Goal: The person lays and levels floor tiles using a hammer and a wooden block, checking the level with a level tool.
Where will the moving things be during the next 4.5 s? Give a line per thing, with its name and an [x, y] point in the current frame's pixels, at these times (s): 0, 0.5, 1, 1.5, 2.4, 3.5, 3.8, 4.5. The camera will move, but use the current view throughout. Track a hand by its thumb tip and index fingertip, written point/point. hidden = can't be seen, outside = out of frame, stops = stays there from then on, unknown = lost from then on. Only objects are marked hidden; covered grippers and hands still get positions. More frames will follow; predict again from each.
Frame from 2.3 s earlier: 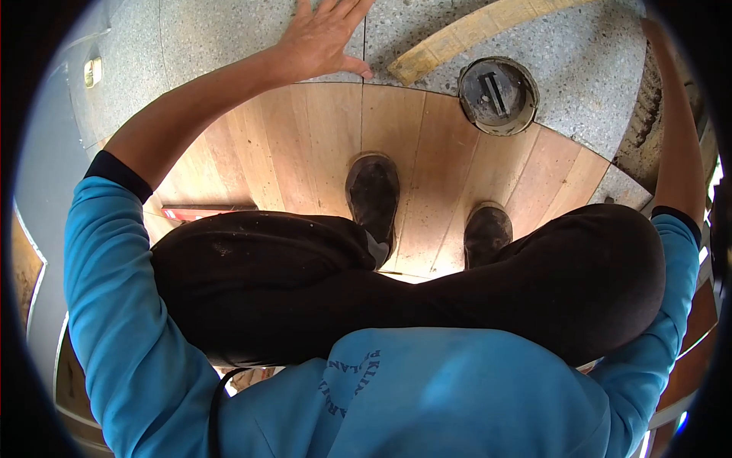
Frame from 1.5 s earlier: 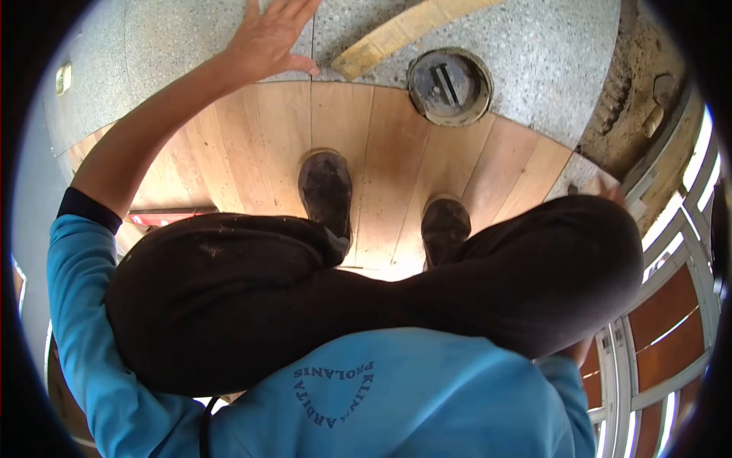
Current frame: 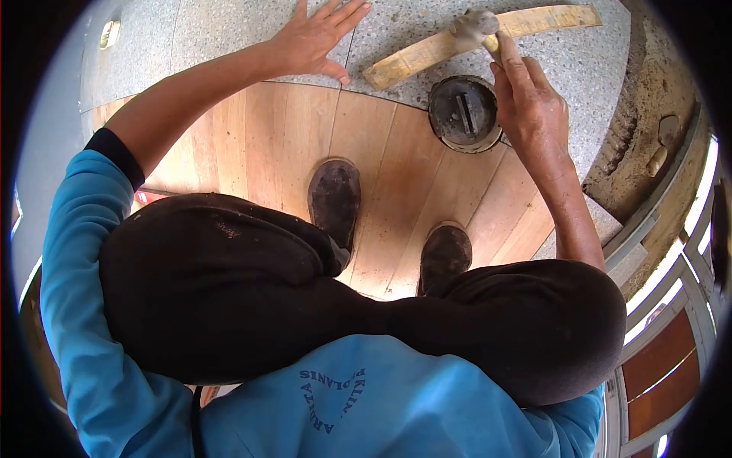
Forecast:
hammer with yellow handle: [492, 44] [482, 47] [485, 41] [491, 39] [574, 25] [574, 27] [603, 55] [588, 234]
right hand: [495, 71]/[494, 36] [489, 73]/[488, 39] [491, 67]/[492, 32] [498, 65]/[501, 35] [573, 45]/[585, 26] [572, 50]/[584, 31] [600, 77]/[610, 64] [581, 241]/[588, 237]

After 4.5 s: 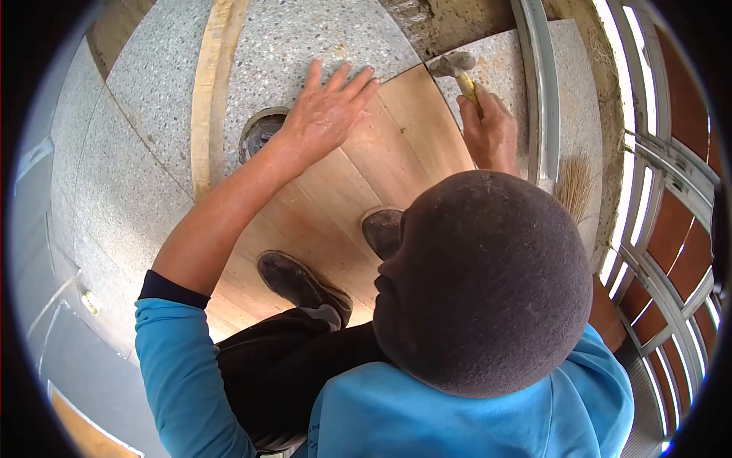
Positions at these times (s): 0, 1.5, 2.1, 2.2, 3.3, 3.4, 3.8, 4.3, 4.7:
long wooden block: [214, 63] [222, 37] outside outside [302, 49] [303, 49] [303, 54] [300, 59] [298, 59]
hammer with yellow handle: [465, 86] [412, 60] [427, 44] [413, 30] hidden hidden hidden hidden hidden
left hand: [362, 113]/[376, 79] [226, 54]/[216, 35] [241, 1]/outside [245, 1]/outside [305, 13]/outside [304, 12]/outside [309, 10]/outside [306, 14]/outside [305, 13]/outside
right hand: [466, 100]/[472, 87] [420, 79]/[424, 71] [435, 64]/[437, 48] [419, 49]/[422, 33] outside outside outside outside outside

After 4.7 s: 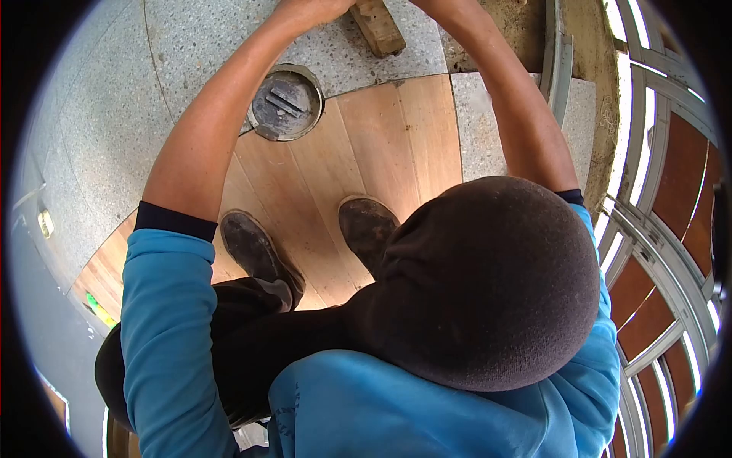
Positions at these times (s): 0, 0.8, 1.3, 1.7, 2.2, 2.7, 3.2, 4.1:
long wooden block: [372, 16] outside outside outside outside outside outside outside
hammer with yellow handle: hidden [493, 134] [493, 140] [493, 140] [493, 140] [500, 135] [499, 27] hidden
left hand: outside [348, 77]/[317, 21] [348, 80]/[318, 22] [348, 81]/[318, 23] [344, 4]/outside outside outside outside
right hand: outside [487, 141]/[481, 152] [433, 98]/[450, 76] [426, 95]/[446, 74] [479, 146]/[499, 147] [492, 146]/[490, 146] [492, 55]/[499, 39] outside

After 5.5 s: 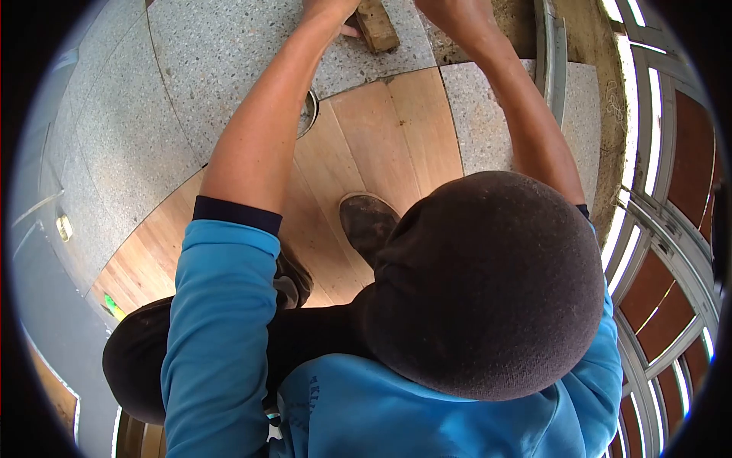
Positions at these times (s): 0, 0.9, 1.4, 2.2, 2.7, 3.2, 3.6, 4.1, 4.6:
long wooden block: [371, 14] [366, 8] [366, 8] outside outside [380, 6] [391, 20] [391, 18] [382, 13]
hammer with yellow handle: hidden [501, 116] [501, 116] [496, 124] [483, 31] outside [421, 6] [427, 4] [497, 115]
left hand: outside [343, 76]/[312, 23] [343, 76]/[313, 23] [398, 9]/[367, 6] [407, 18]/outside [406, 18]/[378, 0] [387, 17]/[381, 1] [394, 20]/[385, 4] [409, 17]/[369, 4]
right hand: outside [474, 119]/[478, 109] [434, 95]/[438, 69] [484, 140]/[493, 138] [477, 63]/[479, 45] [420, 10]/outside [425, 11]/[426, 2] [436, 13]/[436, 5] [489, 133]/[484, 137]

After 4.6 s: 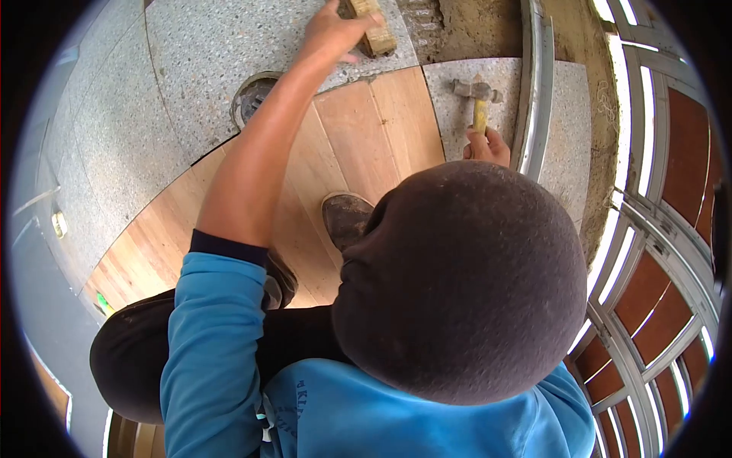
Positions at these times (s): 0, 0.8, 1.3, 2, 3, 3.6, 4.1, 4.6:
long wooden block: [366, 14] outside outside outside outside outside outside outside
left hand: [387, 15]/[351, 5] [284, 47]/[243, 28] [282, 50]/[243, 29] [193, 181]/[184, 158] [194, 188]/[184, 167] [187, 171]/[176, 148] [181, 155]/[170, 132] [151, 42]/[142, 32]
right hand: [472, 130]/[467, 134] [423, 94]/[417, 68] [423, 95]/[418, 65] [417, 87]/[412, 66] [420, 85]/[415, 64] [420, 81]/[416, 65] [413, 29]/[414, 22] outside

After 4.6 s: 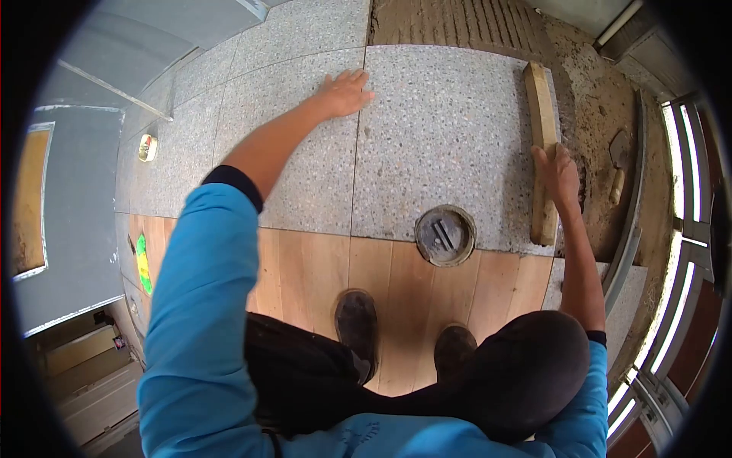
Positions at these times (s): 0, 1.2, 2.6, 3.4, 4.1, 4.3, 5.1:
long wooden block: [546, 147] [542, 144] [544, 155] [544, 210] stops
left hand: [374, 94]/[364, 72] [374, 60]/[373, 44] [364, 97]/[365, 72] [353, 118]/[360, 82] [348, 146]/[363, 98] [344, 146]/[361, 98] [348, 220]/[360, 151]
right hand: [539, 147]/[556, 147] [536, 152]/[552, 146] [535, 154]/[552, 152] [553, 251]/[557, 251] stops

